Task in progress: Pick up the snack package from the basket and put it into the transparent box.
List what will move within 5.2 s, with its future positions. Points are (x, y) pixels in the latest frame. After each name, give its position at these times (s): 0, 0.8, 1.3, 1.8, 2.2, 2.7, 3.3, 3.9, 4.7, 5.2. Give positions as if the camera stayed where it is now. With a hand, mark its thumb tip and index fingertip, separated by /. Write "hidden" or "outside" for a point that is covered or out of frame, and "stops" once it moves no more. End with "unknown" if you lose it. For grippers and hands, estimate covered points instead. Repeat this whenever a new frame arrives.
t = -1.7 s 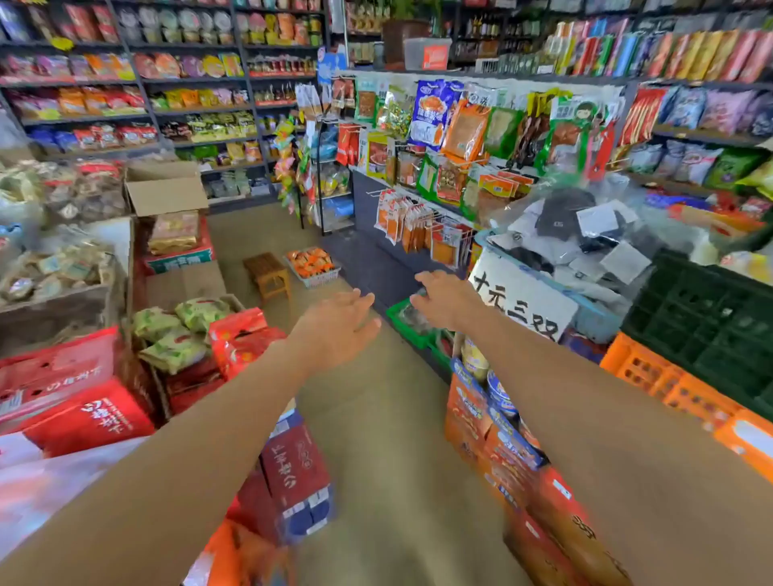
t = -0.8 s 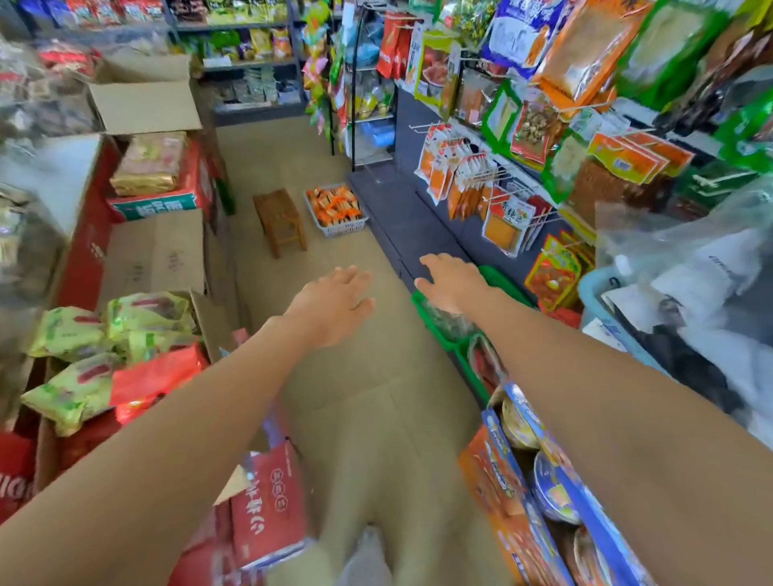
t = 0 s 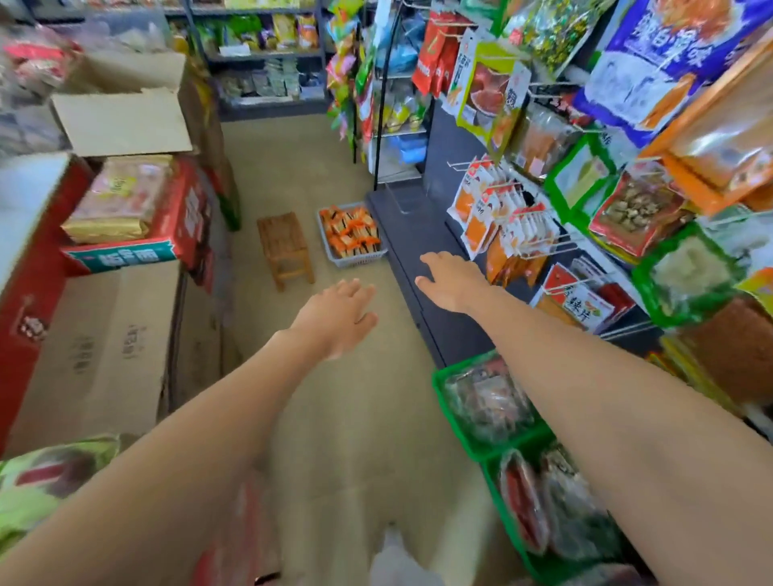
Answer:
left hand: (376, 308)/(372, 278) (329, 158)/(330, 151) (327, 113)/(328, 109) (321, 87)/(321, 85) (318, 77)/(321, 75) (339, 68)/(341, 67) (358, 69)/(363, 69) (368, 102)/(377, 106) (357, 207)/(367, 209) (357, 217)/(369, 214)
right hand: (419, 275)/(425, 258) (361, 153)/(367, 149) (353, 113)/(357, 109) (344, 94)/(348, 92) (340, 82)/(345, 81) (358, 76)/(362, 77) (378, 77)/(382, 78) (387, 106)/(394, 110) (366, 214)/(373, 215) (357, 232)/(370, 229)

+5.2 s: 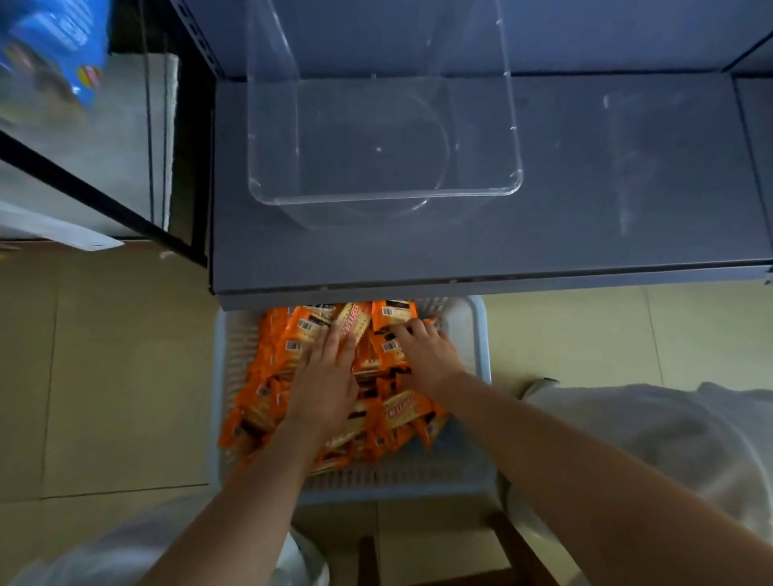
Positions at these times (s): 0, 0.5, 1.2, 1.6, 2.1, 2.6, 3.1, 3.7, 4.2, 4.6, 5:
orange cracker packet: (350, 324) (351, 325) (341, 369) (368, 352) (336, 352) (345, 357) (329, 366) hidden hidden hidden hidden
orange cracker packet: hidden hidden hidden hidden hidden (396, 325) (414, 344) (383, 352) (349, 293) (313, 115) (343, 90)
left hand: (355, 368)/(352, 319) (368, 351)/(360, 312) (328, 363)/(322, 354) (355, 377)/(352, 365) (314, 358)/(308, 350) (323, 361)/(321, 359) (311, 365)/(297, 356) (336, 361)/(342, 353) (317, 293)/(318, 283) (270, 105)/(285, 110) (289, 131)/(265, 76)
right hand: (399, 375)/(393, 325) (393, 337)/(397, 343) (383, 353)/(379, 326) (379, 340)/(389, 332) (380, 340)/(380, 306) (408, 309)/(412, 303) (436, 339)/(429, 311) (407, 356)/(417, 324) (372, 330)/(363, 266) (341, 151)/(326, 74) (354, 110)/(361, 66)

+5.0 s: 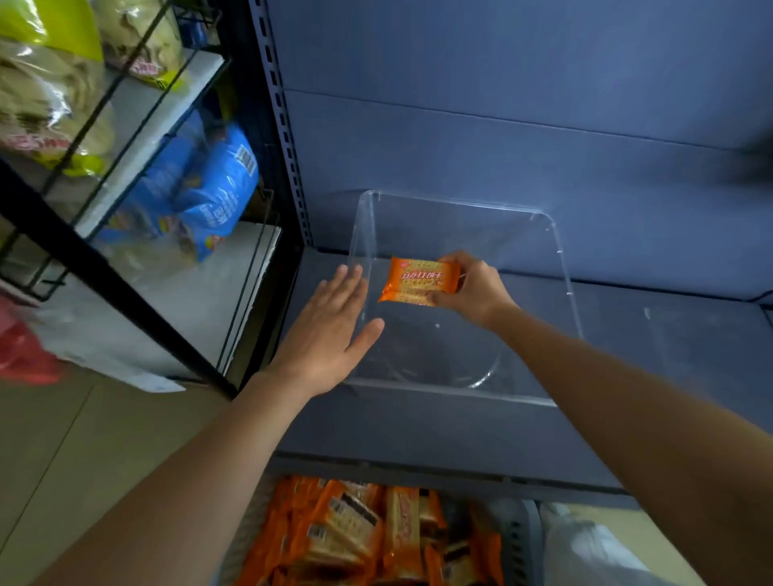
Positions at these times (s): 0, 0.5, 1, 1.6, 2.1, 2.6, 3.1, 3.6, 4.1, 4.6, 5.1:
orange cracker packet: (420, 280) (404, 274) (407, 269) stops
orange cracker packet: (402, 522) (402, 522) (402, 522) (402, 522) (402, 522) (405, 581) (361, 562) (363, 567) (349, 575) hidden hidden
orange cracker packet: hidden hidden hidden hidden hidden hidden (421, 555) (445, 566) (405, 550) (396, 532) (437, 291)
left hand: (379, 320)/(365, 270) (377, 322)/(370, 275) (376, 322)/(371, 279) (365, 542)/(376, 512) outside/(367, 521) (377, 568)/(365, 549) (330, 560)/(329, 550) (337, 564)/(332, 551) (331, 568)/(328, 548) (342, 539)/(360, 547) (344, 367)/(340, 329)
right hand: (428, 298)/(438, 264) (415, 295)/(421, 265) (427, 286)/(428, 258) (414, 460)/(409, 457) (382, 536)/(415, 513) outside/(407, 553) outside/(425, 526) (429, 576)/(434, 511) outside/(440, 529) outside/(420, 503) (454, 330)/(469, 275)

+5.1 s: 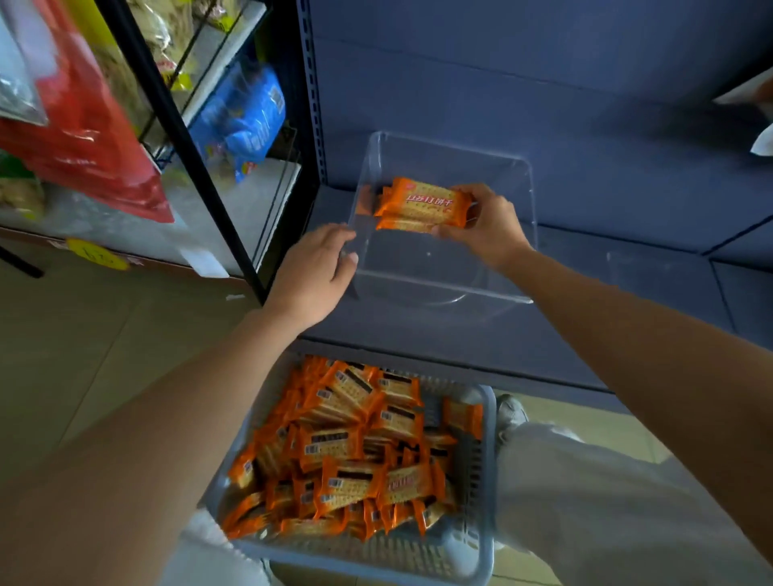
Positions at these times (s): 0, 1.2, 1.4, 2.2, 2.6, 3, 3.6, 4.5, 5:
orange cracker packet: (424, 203) (401, 228) stops
orange cracker packet: (351, 388) (351, 388) (351, 388) (351, 388) (351, 396) (356, 388) (361, 383) (336, 404) (339, 405)
orange cracker packet: hidden hidden hidden hidden hidden hidden hidden (391, 402) (375, 391)
left hand: (352, 248)/(350, 226) (373, 249)/(368, 221) (371, 259)/(366, 232) (327, 425)/(328, 385) (330, 409)/(325, 364) (340, 373)/(343, 374) (349, 407)/(347, 400) (323, 412)/(307, 392) (353, 401)/(352, 401)
right hand: (434, 232)/(449, 194) (410, 240)/(419, 207) (401, 221)/(407, 202) (359, 414)/(371, 383) (373, 411)/(368, 388) (380, 386)/(380, 370) (361, 389)/(373, 381) (386, 417)/(393, 388) (388, 400)/(392, 363)

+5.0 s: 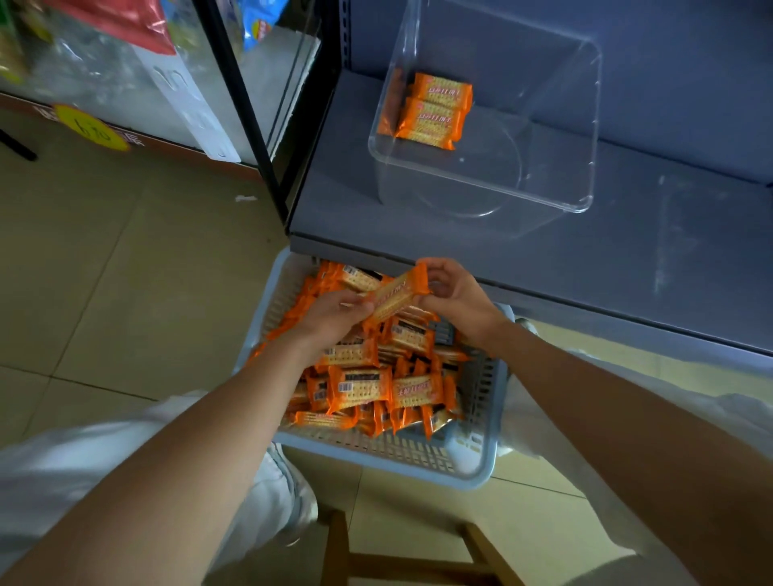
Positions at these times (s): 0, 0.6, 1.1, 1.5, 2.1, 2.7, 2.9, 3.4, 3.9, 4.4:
orange cracker packet: (397, 294) (361, 306) (364, 299) (426, 208) (442, 128) (423, 146) stops
orange cracker packet: hidden hidden hidden (356, 308) (356, 308) (356, 308) (356, 308) (356, 308) (357, 309) (383, 286)
left hand: (374, 301)/(372, 303) (334, 303)/(320, 296) (344, 294)/(331, 281) (362, 205)/(351, 178) (401, 142)/(394, 105) (396, 147)/(394, 112) (401, 146)/(395, 109) (365, 279)/(374, 257) (334, 322)/(336, 289) (367, 300)/(379, 314)
right hand: (411, 303)/(417, 268) (380, 324)/(375, 288) (378, 323)/(380, 278) (443, 247)/(453, 194) (453, 153)/(462, 119) (433, 175)/(443, 126) (435, 144)/(447, 109) (401, 229)/(398, 229) (360, 326)/(372, 293) (378, 306)/(385, 280)

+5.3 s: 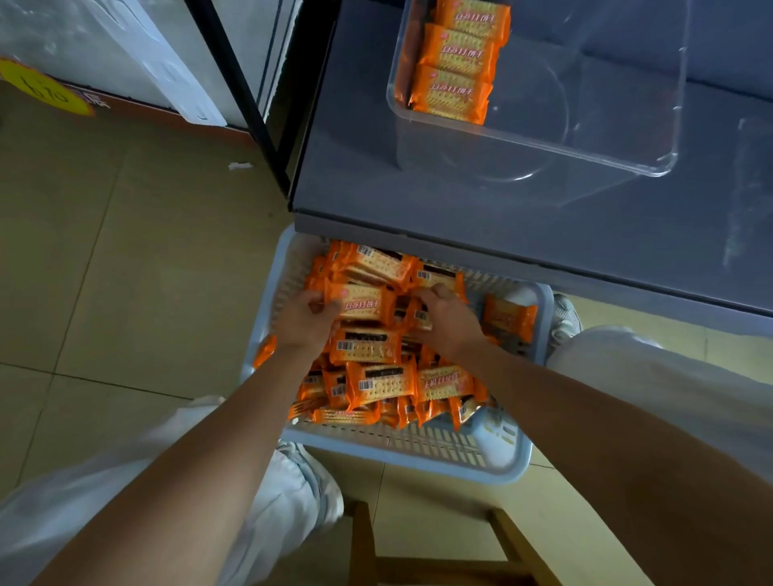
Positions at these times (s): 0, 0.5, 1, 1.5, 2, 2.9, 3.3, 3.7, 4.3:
orange cracker packet: (419, 315) (416, 313) (429, 290) (382, 309) (366, 298) outside (473, 82) (455, 113) (453, 120)
left hand: (340, 296)/(336, 302) (345, 306)/(333, 291) (366, 299)/(367, 303) (364, 310)/(355, 308) (351, 301)/(337, 295) (377, 116)/(377, 67) (430, 108)/(424, 46) (423, 113)/(419, 57) (421, 119)/(421, 60)
right hand: (412, 332)/(413, 291) (414, 326)/(414, 288) (437, 296)/(454, 263) (400, 330)/(403, 282) (385, 317)/(387, 273) (513, 71)/(539, 0) (483, 127)/(489, 77) (472, 146)/(467, 105) (478, 117)/(482, 103)

